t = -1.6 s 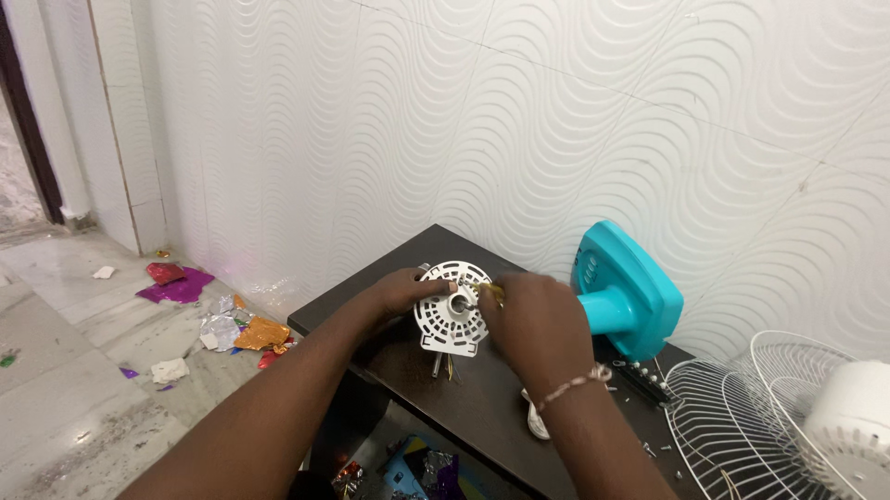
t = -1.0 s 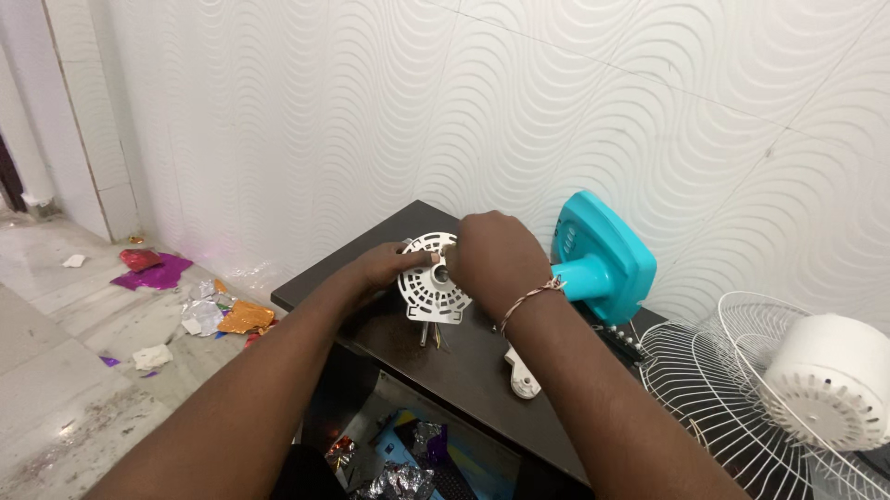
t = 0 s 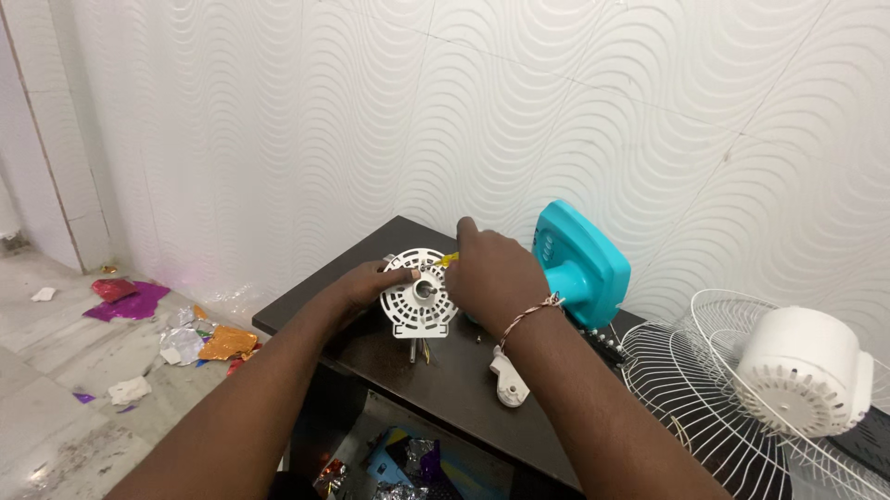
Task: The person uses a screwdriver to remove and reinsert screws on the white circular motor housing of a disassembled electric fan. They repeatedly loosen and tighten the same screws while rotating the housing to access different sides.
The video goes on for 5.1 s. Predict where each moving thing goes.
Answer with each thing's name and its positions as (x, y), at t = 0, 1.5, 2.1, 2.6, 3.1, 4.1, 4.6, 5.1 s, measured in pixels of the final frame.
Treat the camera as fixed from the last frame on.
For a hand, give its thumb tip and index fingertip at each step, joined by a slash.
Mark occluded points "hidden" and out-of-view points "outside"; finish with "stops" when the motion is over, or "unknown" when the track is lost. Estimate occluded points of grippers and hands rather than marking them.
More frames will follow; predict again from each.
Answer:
left hand: (417, 274)/(416, 281) (415, 277)/(410, 281) (416, 274)/(405, 279) (423, 276)/(397, 268) (424, 278)/(411, 283) (424, 272)/(416, 279) (413, 256)/(394, 241) (439, 302)/(440, 278)
right hand: (453, 257)/(474, 245) (434, 263)/(461, 270) (432, 269)/(457, 262) (447, 267)/(462, 257) (445, 263)/(470, 279) (440, 292)/(440, 282) (443, 296)/(438, 286) (449, 297)/(442, 283)

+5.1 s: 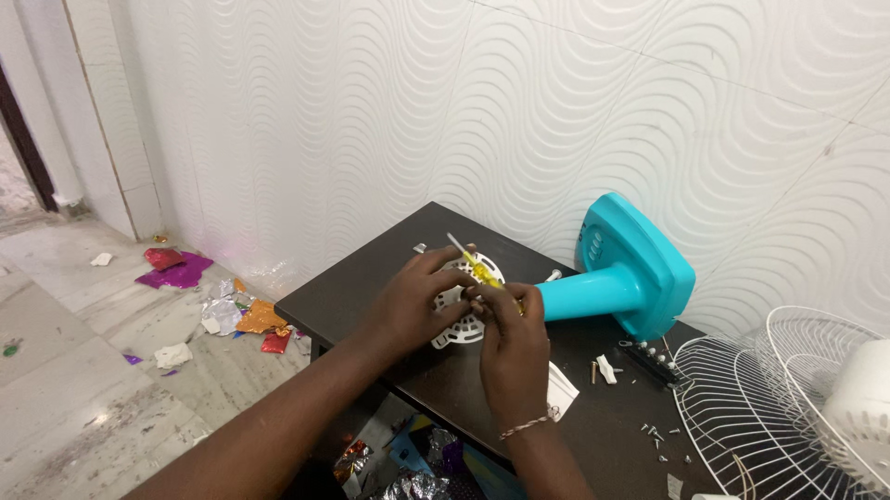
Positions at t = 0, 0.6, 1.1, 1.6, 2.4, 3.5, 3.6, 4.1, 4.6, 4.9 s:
fan motor with white circular housing: (462, 301) (460, 275) (475, 278) (468, 272) (469, 274) stops
yellow screwdriver: (483, 272) (629, 336) (604, 396) (599, 384) hidden hidden hidden hidden (596, 371) hidden
small silver screw: hidden (545, 343) (545, 343) (545, 343) (545, 343) (545, 343) (545, 343) (543, 340) (499, 301) (501, 281)
left hand: (472, 309)/(474, 282) (461, 270)/(459, 257) (484, 263)/(478, 251) (479, 247)/(470, 242) (485, 254)/(475, 245) (477, 247)/(469, 243) (476, 246)/(469, 243) (480, 257)/(471, 251) (479, 264)/(470, 252) (477, 267)/(471, 255)
right hand: (484, 305)/(477, 289) (618, 348)/(628, 333) (600, 419)/(617, 400) (585, 375)/(594, 359) (551, 352)/(563, 349) (564, 361)/(563, 354) (562, 357)/(559, 350) (548, 346)/(551, 341) (502, 309)/(503, 302) (501, 288)/(504, 283)

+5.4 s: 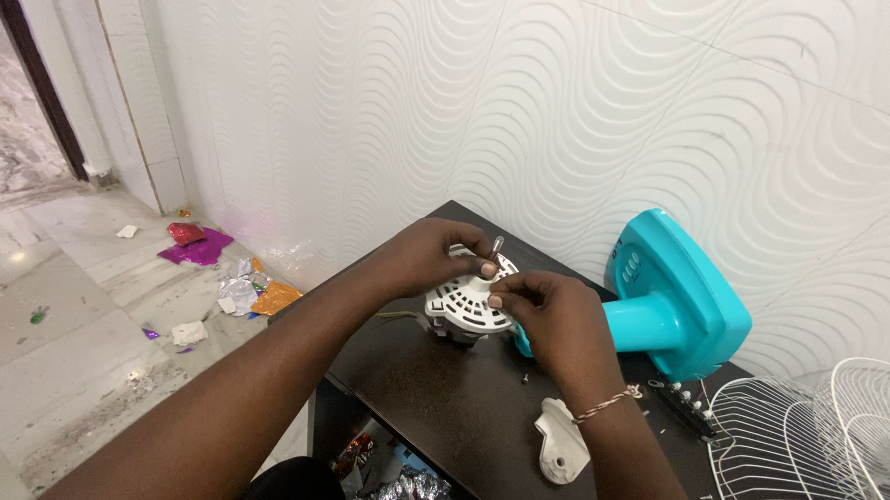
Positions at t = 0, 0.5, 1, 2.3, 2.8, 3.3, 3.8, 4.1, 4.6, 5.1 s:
left hand: (492, 275)/(486, 268) (497, 257)/(487, 256) (496, 261)/(487, 261) (470, 330)/(475, 254) (471, 329)/(478, 251) (482, 305)/(485, 253) (477, 308)/(490, 256) (479, 306)/(491, 256) stops
right hand: (494, 298)/(505, 291) (495, 290)/(492, 279) (492, 299)/(498, 297) (492, 288)/(496, 293) (496, 287)/(504, 292) (483, 294)/(501, 300) (490, 310)/(497, 314) (490, 298)/(494, 303) stops

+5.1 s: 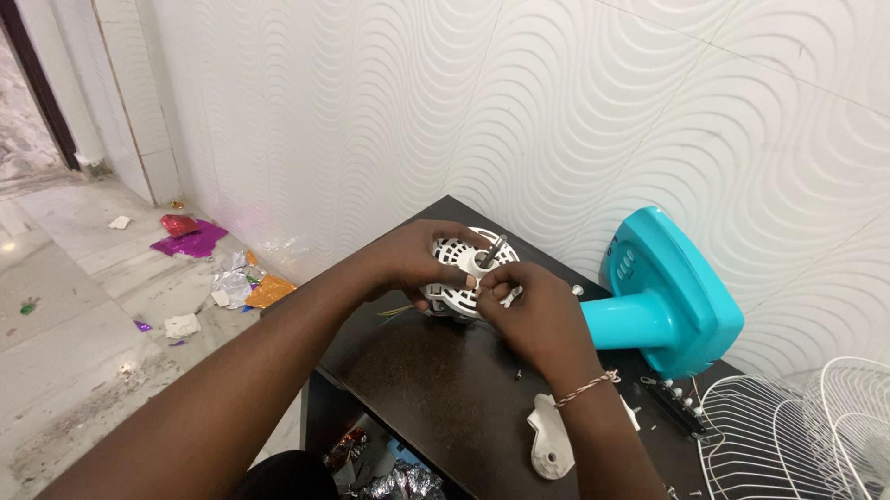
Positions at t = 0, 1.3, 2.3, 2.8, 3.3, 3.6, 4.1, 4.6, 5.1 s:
left hand: (473, 292)/(487, 248) (474, 290)/(455, 238) (467, 329)/(462, 226) (461, 330)/(467, 235) (471, 244)/(454, 270) (452, 280)/(452, 267) (455, 265)/(445, 278) (458, 272)/(446, 280) (456, 274)/(445, 281)
right hand: (481, 294)/(492, 290) (510, 283)/(501, 285) (519, 281)/(512, 283) (511, 289)/(509, 291) (508, 286)/(502, 285) (503, 286)/(502, 285) (498, 291)/(496, 288) (500, 295)/(501, 293) (549, 303)/(541, 300)

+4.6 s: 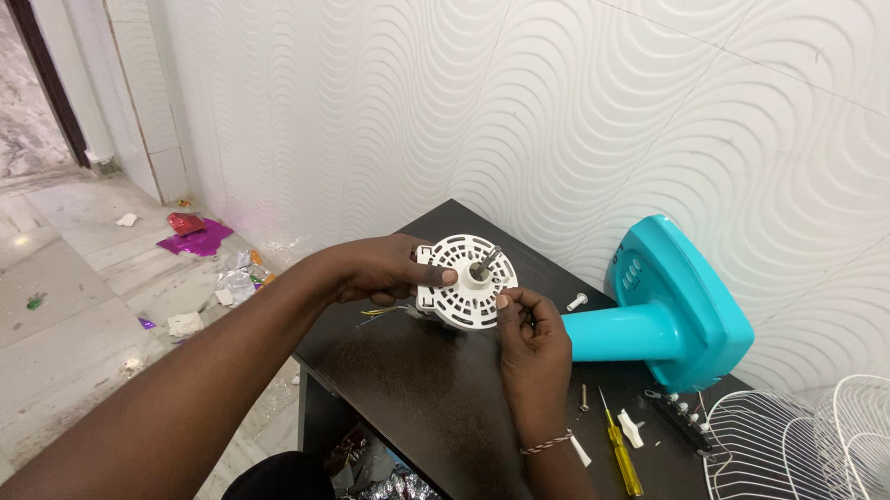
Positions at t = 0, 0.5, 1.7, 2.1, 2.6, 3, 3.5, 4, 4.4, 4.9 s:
left hand: (457, 277)/(446, 284) (455, 278)/(444, 285) (452, 271)/(443, 286) (429, 262)/(432, 273) (428, 242)/(430, 274) (430, 255)/(453, 268) (440, 274)/(448, 268) (451, 287)/(453, 277) stops
right hand: (500, 301)/(501, 299) (551, 311)/(543, 308) (519, 282)/(511, 296) (523, 278)/(509, 291) (521, 278)/(509, 288) (522, 283)/(521, 298) (519, 285)/(514, 294) (521, 292)/(511, 300) (556, 331)/(560, 314) (561, 307)/(564, 305)

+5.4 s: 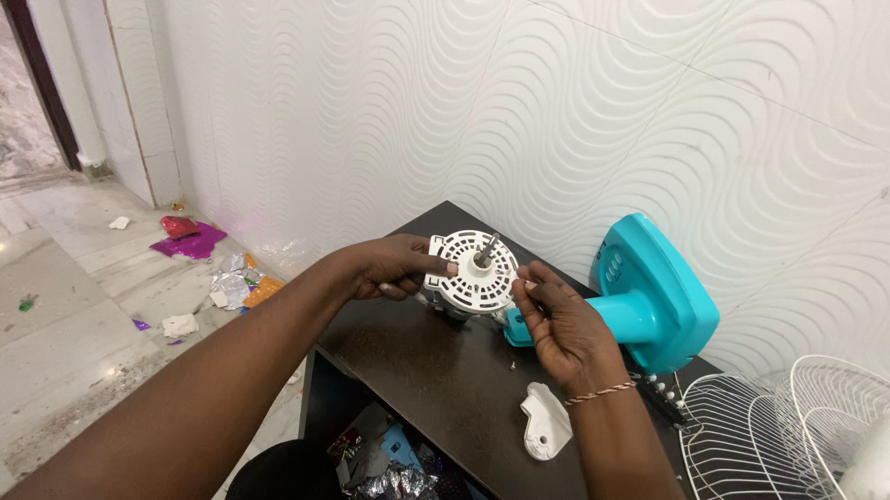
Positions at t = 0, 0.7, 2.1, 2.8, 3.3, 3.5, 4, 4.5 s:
small silver screw: (524, 283) (488, 279) hidden hidden hidden hidden hidden hidden
left hand: (454, 268)/(453, 266) (454, 266)/(453, 266) (455, 270)/(454, 266) (454, 267)/(453, 267) (453, 265)/(450, 266) (460, 272)/(443, 275) (458, 270)/(436, 253) (464, 321)/(484, 251)
right hand: (533, 281)/(531, 272) (490, 285)/(490, 277) (481, 286)/(497, 273) (480, 289)/(494, 279) (463, 323)/(502, 277) (464, 311)/(510, 270) (466, 310)/(523, 264) (474, 304)/(528, 265)

